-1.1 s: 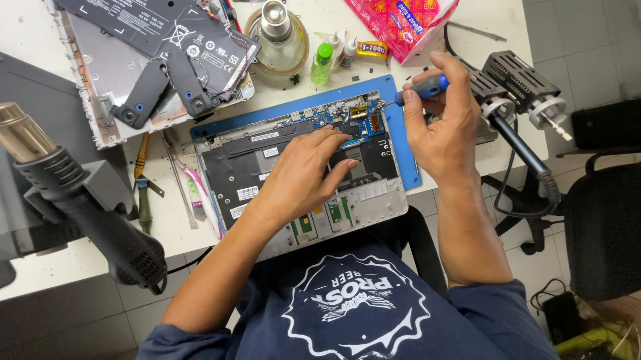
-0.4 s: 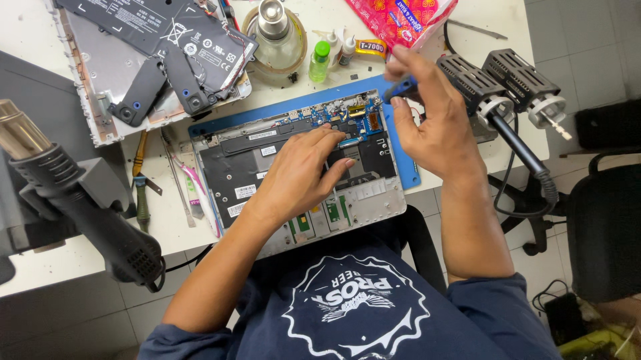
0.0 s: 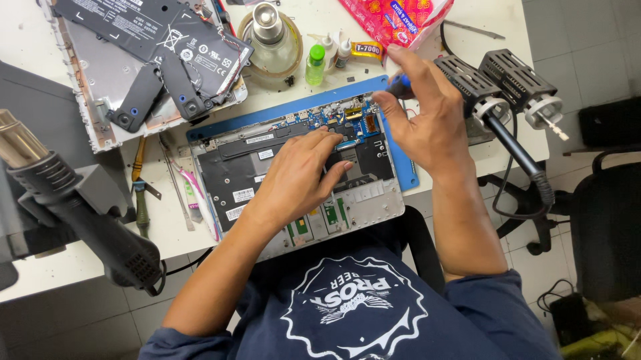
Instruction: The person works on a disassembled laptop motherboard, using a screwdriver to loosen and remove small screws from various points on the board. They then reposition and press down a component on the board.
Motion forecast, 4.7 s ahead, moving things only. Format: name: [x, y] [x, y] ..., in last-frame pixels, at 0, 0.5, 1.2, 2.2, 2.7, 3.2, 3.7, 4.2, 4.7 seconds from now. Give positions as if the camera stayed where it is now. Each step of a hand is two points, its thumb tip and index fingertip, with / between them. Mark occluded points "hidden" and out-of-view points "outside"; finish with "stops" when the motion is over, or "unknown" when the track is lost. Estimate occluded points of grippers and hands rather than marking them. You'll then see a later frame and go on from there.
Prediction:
blue and black screwdriver: [396, 88] [400, 87] [399, 93] [424, 83] [379, 86] [358, 94] [329, 146] [343, 122] [324, 132]
left hand: [350, 164]/[344, 143] [383, 102]/[366, 106] [380, 108]/[382, 109] [330, 113]/[333, 118] [304, 119]/[315, 111] [300, 144]/[298, 117] [274, 150]/[279, 143] [222, 147]/[231, 131] [300, 173]/[291, 142]
right hand: [374, 93]/[391, 52] [375, 86]/[396, 56] [395, 102]/[385, 61] [407, 77]/[437, 46] [365, 81]/[388, 47] [347, 91]/[369, 62] [319, 155]/[313, 136] [337, 126]/[332, 115] [309, 142]/[306, 119]

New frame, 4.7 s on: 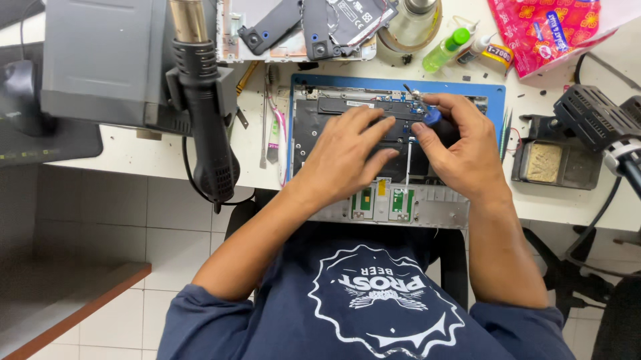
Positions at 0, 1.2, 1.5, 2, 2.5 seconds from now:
blue and black screwdriver: [435, 119] [431, 140] [467, 142] [488, 141] [487, 142]
left hand: [392, 151]/[395, 119] [403, 155]/[400, 120] [425, 160]/[446, 131] [430, 158]/[446, 129] [430, 157]/[413, 156]
right hand: [415, 125]/[423, 100] [424, 147]/[428, 123] [448, 152]/[469, 125] [482, 151]/[492, 137] [478, 152]/[491, 140]

